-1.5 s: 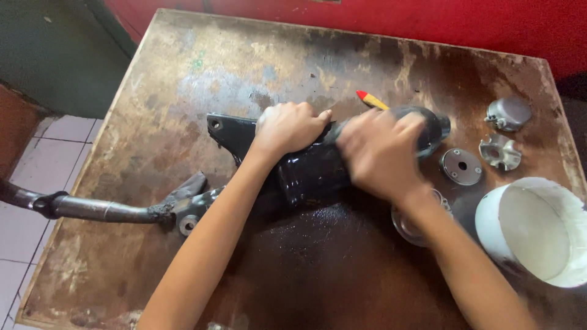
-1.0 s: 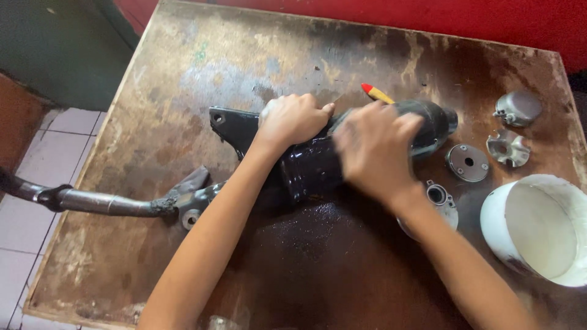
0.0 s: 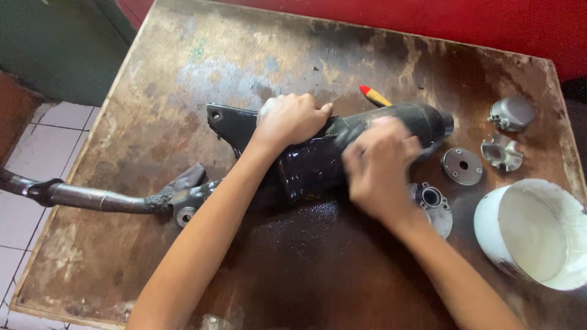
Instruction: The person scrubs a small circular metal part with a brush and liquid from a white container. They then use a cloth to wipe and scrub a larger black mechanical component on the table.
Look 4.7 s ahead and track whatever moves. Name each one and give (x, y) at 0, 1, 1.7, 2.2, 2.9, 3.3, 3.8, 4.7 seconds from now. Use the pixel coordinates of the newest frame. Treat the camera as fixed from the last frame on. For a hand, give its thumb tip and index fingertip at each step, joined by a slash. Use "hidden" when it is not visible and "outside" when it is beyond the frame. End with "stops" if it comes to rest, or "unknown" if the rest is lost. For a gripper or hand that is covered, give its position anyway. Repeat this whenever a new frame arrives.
black motorcycle exhaust muffler with pipe: (297, 171) (300, 167) (300, 167) (298, 165) (301, 167) (305, 159) (300, 163) (300, 161)
small dark gray scrubbing cloth: (350, 136) (351, 151) (378, 151) (357, 120) hidden hidden hidden hidden
left hand: (330, 105)/(305, 116) (330, 104)/(309, 114) (336, 106)/(310, 121) (293, 91)/(271, 116) (253, 86)/(248, 94) (253, 76)/(250, 100) (252, 79)/(246, 110) (260, 84)/(255, 98)
right hand: (363, 139)/(372, 136) (366, 148)/(376, 138) (383, 150)/(387, 142) (349, 134)/(355, 125) (267, 129)/(269, 128) (318, 134)/(320, 132) (365, 140)/(365, 142) (355, 115)/(357, 124)

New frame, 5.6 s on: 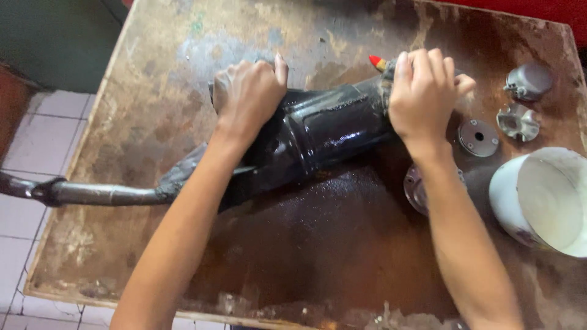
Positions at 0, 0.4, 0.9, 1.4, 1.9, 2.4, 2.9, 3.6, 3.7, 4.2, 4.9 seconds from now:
black motorcycle exhaust muffler with pipe: (307, 141) (307, 139) (308, 148) (302, 151) (293, 154) (295, 162) (295, 157) (298, 153) stops
small dark gray scrubbing cloth: (389, 75) (378, 81) (363, 88) (337, 110) (346, 96) (327, 120) (373, 82) (334, 92) (292, 126) (295, 99) (369, 95)
left hand: (277, 60)/(266, 98) (280, 61)/(270, 95) (280, 67)/(269, 101) (289, 72)/(279, 92) (321, 119)/(315, 99) (314, 131)/(314, 107) (315, 142)/(305, 113) (314, 181)/(278, 115) (314, 184)/(269, 117) (307, 191)/(261, 123) (308, 187)/(258, 120)
right hand: (383, 76)/(383, 88) (346, 98)/(342, 105) (367, 104)/(366, 103) (345, 103)/(350, 95) (344, 87)/(350, 86) (346, 110)/(356, 100) (362, 83)/(366, 87) (332, 98)/(333, 97) (302, 114)/(307, 108) (292, 114)/(290, 102) (333, 132)/(341, 115)

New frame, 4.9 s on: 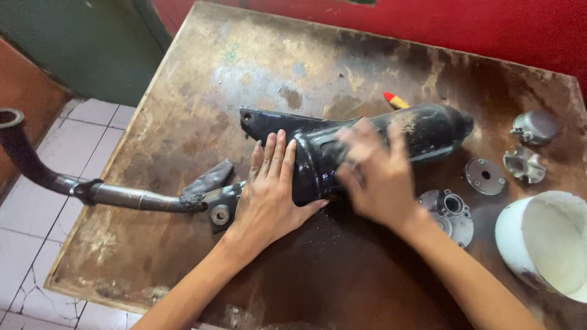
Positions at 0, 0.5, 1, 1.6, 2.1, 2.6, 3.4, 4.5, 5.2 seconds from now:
small dark gray scrubbing cloth: (386, 123) (435, 124) (349, 150) (336, 143) (350, 118) (330, 125) (375, 128) hidden (397, 124)
left hand: (325, 203)/(284, 139) (341, 188)/(311, 130) (339, 133)/(340, 122) (329, 119)/(327, 123) (319, 127)/(322, 118) (302, 138)/(293, 114) (295, 138)/(288, 115) (297, 143)/(290, 118) (298, 142)/(292, 117)
right hand: (351, 154)/(359, 140) (405, 136)/(413, 123) (370, 146)/(375, 136) (350, 133)/(359, 134) (343, 118)/(352, 118) (333, 115)/(342, 112) (390, 124)/(392, 117) (348, 142)/(350, 135) (389, 123)/(394, 118)

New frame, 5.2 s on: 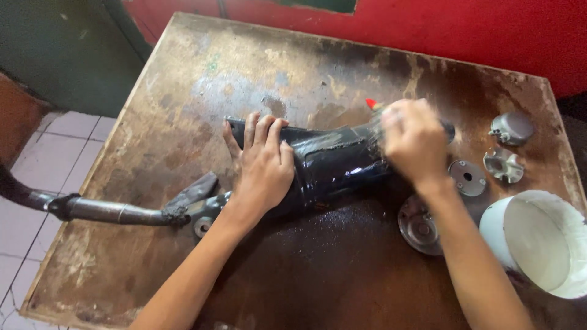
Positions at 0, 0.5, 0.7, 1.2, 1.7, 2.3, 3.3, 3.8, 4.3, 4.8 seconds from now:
small dark gray scrubbing cloth: (380, 126) (343, 145) (368, 128) (367, 131) (366, 134) (387, 125) (378, 135) (373, 139) (316, 157) (323, 126)
left hand: (283, 145)/(276, 121) (281, 144)/(275, 121) (280, 143)/(276, 120) (283, 147)/(280, 125) (302, 141)/(296, 132) (304, 137)/(298, 133) (301, 143)/(298, 135) (304, 139)/(298, 133) (300, 140)/(289, 117) (269, 120)/(263, 111)
right hand: (372, 125)/(377, 120) (361, 139)/(369, 126) (371, 122)/(377, 119) (371, 144)/(379, 133) (372, 137)/(381, 127) (380, 129)/(387, 125) (378, 143)/(387, 137) (370, 151)/(377, 137) (321, 156)/(327, 137) (316, 142)/(314, 124)

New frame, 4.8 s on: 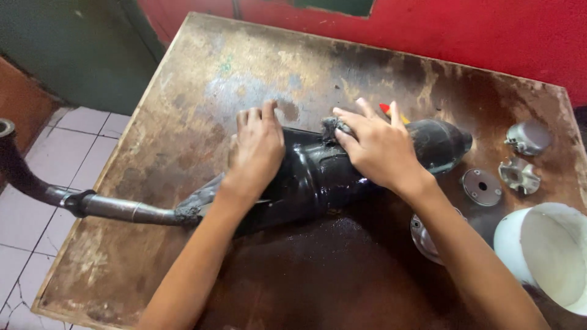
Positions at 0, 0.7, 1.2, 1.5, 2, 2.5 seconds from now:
black motorcycle exhaust muffler with pipe: (319, 179) (322, 171) (323, 173) (328, 171) stops
small dark gray scrubbing cloth: (335, 128) (302, 145) (275, 158) (294, 163) (243, 212) (333, 179)
left hand: (280, 122)/(273, 113) (249, 96)/(251, 99) (250, 94)/(250, 95) (257, 97)/(261, 98) (261, 95)/(267, 105) (272, 100)/(270, 108)
right hand: (327, 145)/(325, 126) (273, 152)/(254, 123) (288, 180)/(280, 168) (288, 190)/(284, 178) (270, 207)/(260, 197) (333, 182)/(338, 167)

